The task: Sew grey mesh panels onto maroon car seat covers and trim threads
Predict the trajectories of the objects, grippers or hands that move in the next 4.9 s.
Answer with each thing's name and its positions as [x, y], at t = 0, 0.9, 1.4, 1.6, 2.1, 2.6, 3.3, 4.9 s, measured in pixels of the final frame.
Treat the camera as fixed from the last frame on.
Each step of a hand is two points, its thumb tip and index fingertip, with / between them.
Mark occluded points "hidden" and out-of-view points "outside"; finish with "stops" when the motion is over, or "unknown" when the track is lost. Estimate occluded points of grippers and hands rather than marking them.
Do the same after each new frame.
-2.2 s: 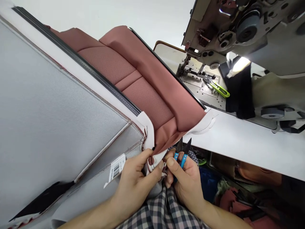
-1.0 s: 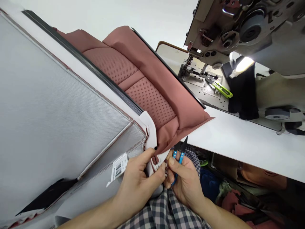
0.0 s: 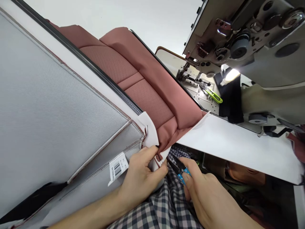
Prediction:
maroon and grey car seat cover: [88, 114] [86, 114] [87, 115] [85, 116] [84, 119] [85, 118] [80, 121] hidden
blue thread snips: [182, 172] [185, 173] [184, 171] [178, 172] [176, 173] [175, 174] [187, 171] [216, 122]
left hand: [163, 158]/[153, 169] [163, 158]/[154, 169] [162, 158]/[153, 169] [162, 157]/[153, 168] [162, 160]/[152, 171] [162, 160]/[152, 171] [162, 160]/[151, 172] outside/[139, 207]
right hand: [184, 173]/[174, 162] [181, 176]/[174, 166] [180, 173]/[173, 165] [176, 169]/[170, 169] [177, 171]/[172, 160] [173, 168]/[168, 164] [184, 169]/[179, 167] [126, 158]/[109, 184]

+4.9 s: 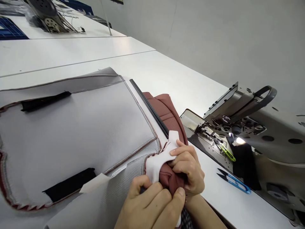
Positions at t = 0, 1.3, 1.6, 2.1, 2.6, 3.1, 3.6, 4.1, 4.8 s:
maroon and grey car seat cover: [88, 140] [138, 124] [133, 120] [136, 121] [135, 120] [132, 120] [137, 118] [132, 117] [117, 113]
green thread snips: hidden [223, 147] [220, 178] [195, 166] [190, 166] [215, 160] stops
left hand: [169, 204]/[181, 194] [177, 137]/[172, 138] [181, 144]/[178, 147] [182, 149]/[179, 149] [182, 150]/[178, 151] [178, 150]/[176, 152] [191, 177]/[179, 163] [179, 193]/[184, 155] [165, 146]/[162, 141]
right hand: [178, 166]/[171, 175] [228, 154]/[229, 154] [217, 169]/[220, 176] [196, 159]/[190, 156] [191, 156]/[187, 154] [227, 165]/[212, 160] [179, 151]/[187, 156] [185, 137]/[178, 145] [169, 145]/[165, 140]

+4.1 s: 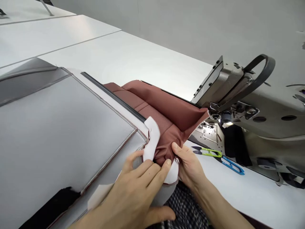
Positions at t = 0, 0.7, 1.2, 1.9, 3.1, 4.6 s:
maroon and grey car seat cover: [88, 140] [43, 151] outside outside [24, 160] hidden
left hand: [174, 217]/[173, 169] [145, 168]/[139, 165] [114, 155]/[124, 152] [123, 153]/[122, 161] unknown
right hand: [170, 144]/[165, 154] [151, 164]/[146, 157] [134, 158]/[132, 149] [136, 160]/[135, 154] [155, 160]/[150, 141] outside

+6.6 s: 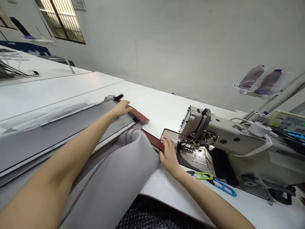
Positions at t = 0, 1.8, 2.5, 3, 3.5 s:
maroon and grey car seat cover: [91, 156] outside outside [81, 121] [105, 124]
right hand: [162, 152]/[159, 140] [100, 112]/[97, 114] [85, 125]/[95, 138] [129, 179]/[130, 179] [141, 163]/[139, 161]

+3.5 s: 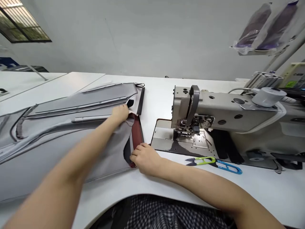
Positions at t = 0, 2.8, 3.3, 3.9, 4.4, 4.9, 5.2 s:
maroon and grey car seat cover: [76, 134] [175, 133] [175, 133] [116, 137] [121, 127] [132, 121] [134, 122]
curved maroon fabric piece with white backing: hidden outside [214, 187] [133, 125] [132, 123] [139, 121] [140, 121]
right hand: [135, 163]/[133, 161] outside outside [175, 153]/[171, 142] [166, 147]/[162, 144] [168, 145]/[166, 149] [168, 144]/[166, 149]

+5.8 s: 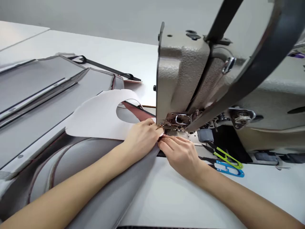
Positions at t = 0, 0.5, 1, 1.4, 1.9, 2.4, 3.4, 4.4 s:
maroon and grey car seat cover: [64, 140] [63, 155] [55, 155] [61, 155] [65, 155] [70, 152] [68, 156] [73, 146]
curved maroon fabric piece with white backing: [104, 116] [100, 124] [101, 126] [100, 129] [101, 131] [109, 124] [107, 130] [117, 120]
left hand: [157, 132]/[157, 136] [160, 139]/[162, 139] [159, 140]/[162, 140] [159, 139]/[166, 139] [157, 146]/[162, 143] [163, 133]/[167, 137] [161, 140]/[163, 141] [163, 129]/[165, 132]
right hand: [165, 144]/[160, 148] [166, 149]/[163, 154] [167, 150]/[163, 155] [168, 155]/[168, 163] [171, 154]/[167, 160] [171, 147]/[167, 153] [174, 148]/[165, 148] [176, 147]/[172, 152]

